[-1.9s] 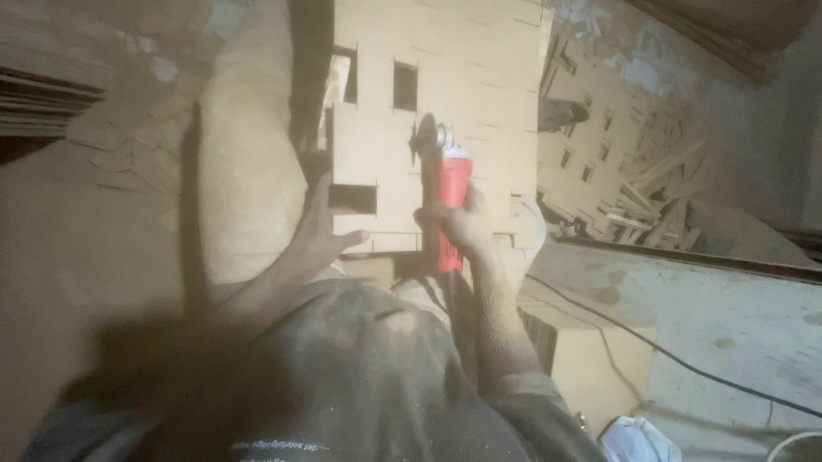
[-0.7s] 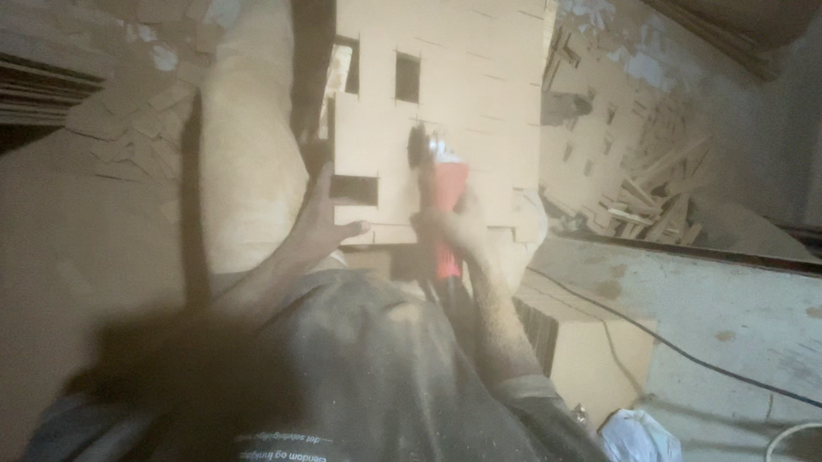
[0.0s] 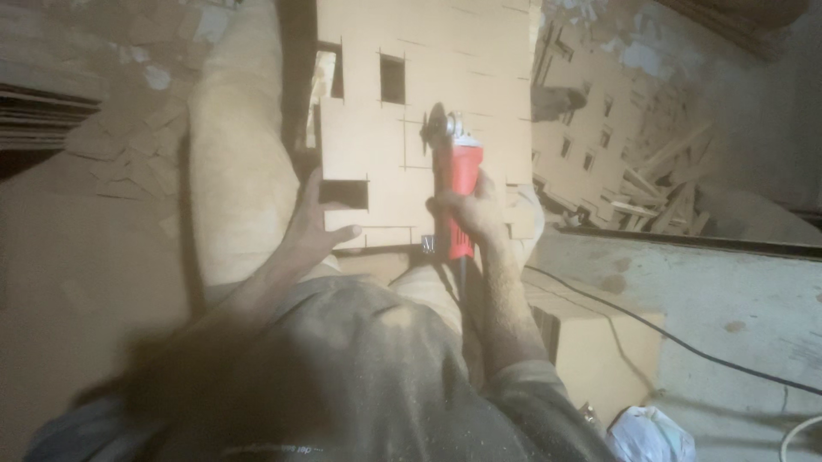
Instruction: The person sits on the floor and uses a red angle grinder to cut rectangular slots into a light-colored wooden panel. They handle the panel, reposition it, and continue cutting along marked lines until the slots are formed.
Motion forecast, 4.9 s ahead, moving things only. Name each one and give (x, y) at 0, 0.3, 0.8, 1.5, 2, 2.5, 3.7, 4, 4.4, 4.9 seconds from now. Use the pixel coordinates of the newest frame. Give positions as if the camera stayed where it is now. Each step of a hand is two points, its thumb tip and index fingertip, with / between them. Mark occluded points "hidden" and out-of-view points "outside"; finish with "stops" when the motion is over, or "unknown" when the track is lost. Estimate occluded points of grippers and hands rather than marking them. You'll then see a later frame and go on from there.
red angle grinder: (459, 186) (458, 186) (456, 197) (476, 187) (471, 188) (473, 208) (491, 194) (492, 211) (504, 184) (496, 130)
left hand: (358, 231)/(319, 167) (357, 231)/(317, 168) (357, 232)/(315, 170) (330, 213)/(294, 153) (333, 214)/(299, 155) (332, 216)/(298, 156) (339, 213)/(295, 158) (342, 206)/(300, 150) (338, 207)/(296, 151) (333, 212)/(295, 157)
right hand: (437, 200)/(449, 173) (434, 199)/(458, 173) (434, 197)/(439, 182) (452, 203)/(469, 178) (446, 200)/(471, 170) (448, 216)/(463, 197) (467, 210)/(482, 188) (470, 226)/(488, 207) (484, 198)/(498, 173) (478, 141)/(497, 122)

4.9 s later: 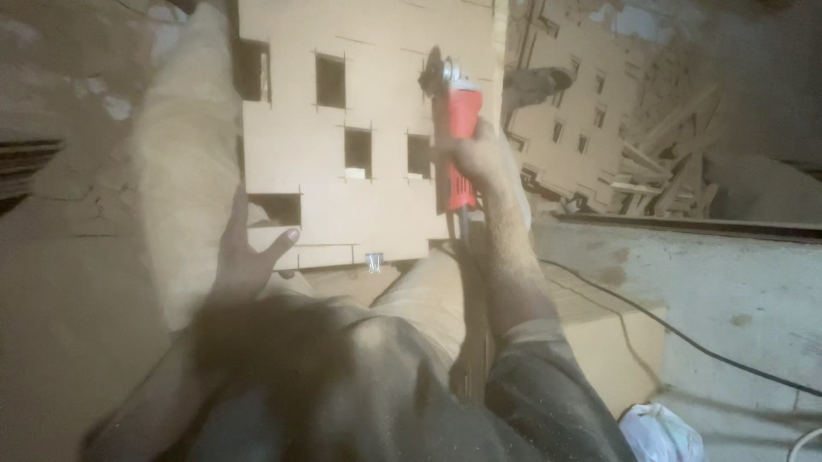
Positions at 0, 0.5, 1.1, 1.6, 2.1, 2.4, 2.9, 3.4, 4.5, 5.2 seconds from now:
red angle grinder: (460, 131) (456, 137) (485, 135) (478, 135) (482, 159) (511, 143) (509, 141) (504, 139) (536, 263) (585, 308)
light wooden slotted panel: (370, 92) (370, 93) (371, 92) (371, 95) (371, 94) (376, 94) (378, 92) (376, 92) (386, 74) (398, 23)
left hand: (294, 236)/(249, 181) (296, 232)/(250, 176) (292, 235)/(246, 183) (291, 235)/(252, 179) (292, 233)/(253, 179) (292, 232)/(253, 177) (290, 233)/(255, 176) (289, 232)/(253, 175) (380, 101)/(417, 90) (458, 68)/(432, 42)
right hand: (440, 146)/(461, 121) (437, 153)/(447, 130) (458, 153)/(471, 119) (453, 147)/(473, 124) (459, 176)/(481, 127) (486, 159)/(501, 129) (490, 159)/(504, 131) (484, 156)/(496, 141) (516, 271)/(532, 247) (561, 315)/(575, 295)

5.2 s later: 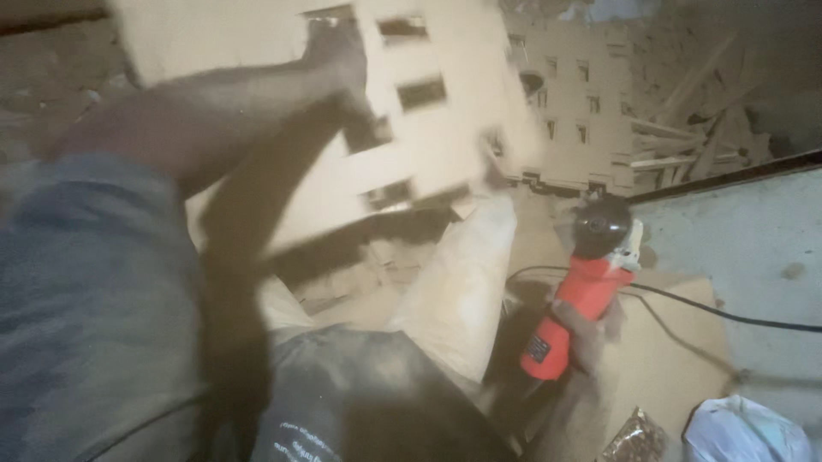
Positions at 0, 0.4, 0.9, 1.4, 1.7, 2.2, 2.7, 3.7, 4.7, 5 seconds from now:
red angle grinder: (584, 293) (536, 287) (488, 262) (472, 246) (472, 247) (467, 248) (481, 249) (376, 278) (364, 285) (379, 263)
light wooden slotted panel: (327, 77) (335, 131) (338, 158) (333, 168) (333, 170) (335, 172) (332, 170) (347, 152) (339, 154) (335, 155)
left hand: (387, 96)/(368, 83) (376, 121)/(337, 118) (375, 277)/(391, 286) (366, 267)/(372, 264) (364, 267)/(378, 275) (362, 270)/(374, 275) (332, 295)/(321, 289) (305, 272)/(304, 271) (307, 274)/(308, 268) (304, 275)/(285, 250)
right hand: (558, 304)/(572, 281) (515, 304)/(525, 275) (468, 283)/(482, 250) (451, 267)/(460, 234) (452, 269)/(464, 232) (445, 267)/(457, 233) (458, 269)/(469, 235) (365, 300)/(368, 265) (344, 304)/(355, 265) (367, 286)/(375, 250)

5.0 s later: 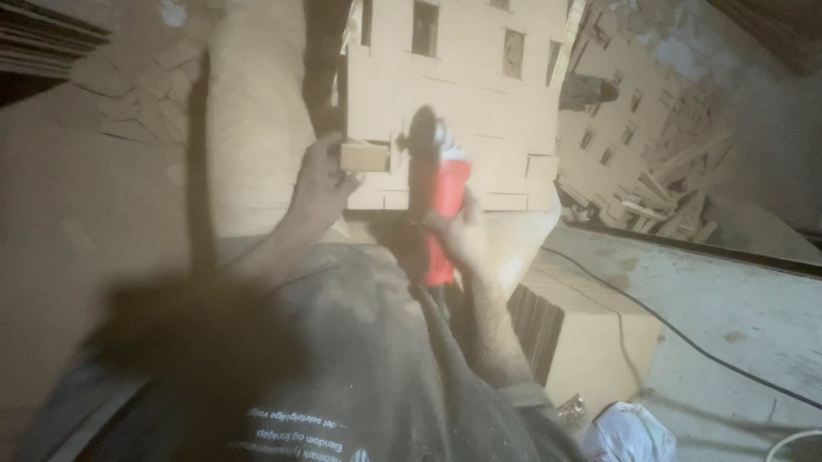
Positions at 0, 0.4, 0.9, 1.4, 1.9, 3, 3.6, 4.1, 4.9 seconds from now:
red angle grinder: (444, 199) (467, 148) (464, 146) (462, 163) (488, 149) (482, 191) (508, 155) (501, 147) (500, 169)
metal binder clip: hidden hidden hidden hidden (447, 211) hidden (427, 200) stops
left hand: (360, 176)/(347, 139) (369, 180)/(353, 122) (368, 180)/(346, 123) (366, 179)/(343, 123) (366, 179)/(340, 127) (366, 177)/(340, 125) (349, 152)/(327, 103) stops
right hand: (428, 216)/(440, 184) (443, 164)/(454, 138) (438, 155)/(452, 138) (436, 182)/(447, 154) (461, 166)/(478, 138) (458, 206)/(493, 179) (482, 168)/(495, 146) (474, 162)/(497, 137) (474, 184)/(500, 162)

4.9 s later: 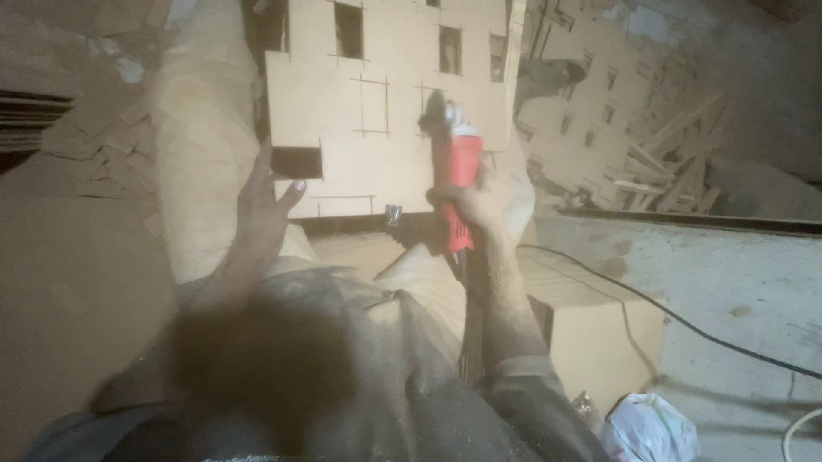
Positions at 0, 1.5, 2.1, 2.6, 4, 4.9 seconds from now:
red angle grinder: (460, 173) (480, 181) (505, 216) (483, 230) (595, 368) (607, 363)
light wooden slotted panel: (393, 67) (394, 62) (405, 47) (405, 47) (405, 63) (397, 62)
left hand: (304, 184)/(273, 136) (305, 185)/(268, 140) (455, 270)/(461, 262) (414, 290)/(436, 261) (392, 252)/(390, 239) (329, 213)/(330, 202)
right hand: (434, 192)/(461, 166) (457, 202)/(478, 176) (483, 224)/(489, 198) (459, 236)/(468, 206) (569, 357)/(563, 361) (478, 206)/(476, 203)

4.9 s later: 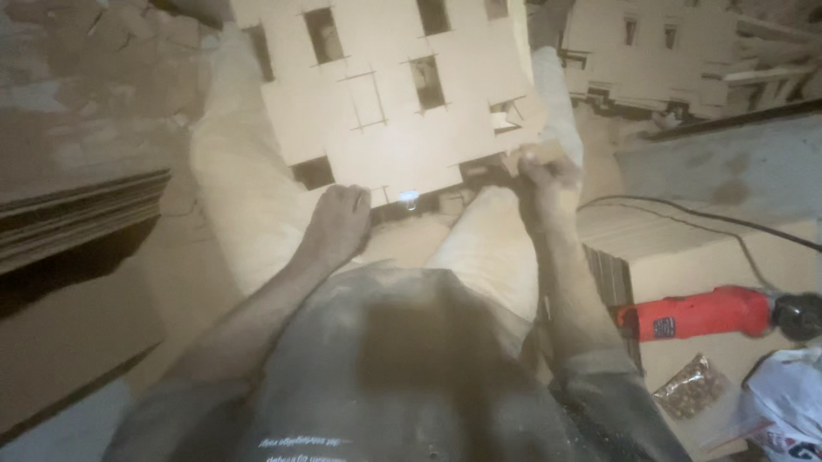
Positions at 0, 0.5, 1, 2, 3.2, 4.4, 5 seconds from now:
light wooden slotted panel: (381, 45) (380, 35) (378, 39) (374, 31) (369, 35) (378, 39) (378, 26)
left hand: (363, 213)/(361, 203) (390, 179)/(369, 154) (406, 153)/(376, 100) (395, 147)/(377, 122) (389, 141)/(371, 110) (395, 144)/(372, 127) (399, 142)/(381, 121)
right hand: (509, 165)/(506, 163) (446, 189)/(459, 168) (498, 148)/(529, 123) outside outside (432, 228)/(435, 220) (488, 154)/(492, 147)

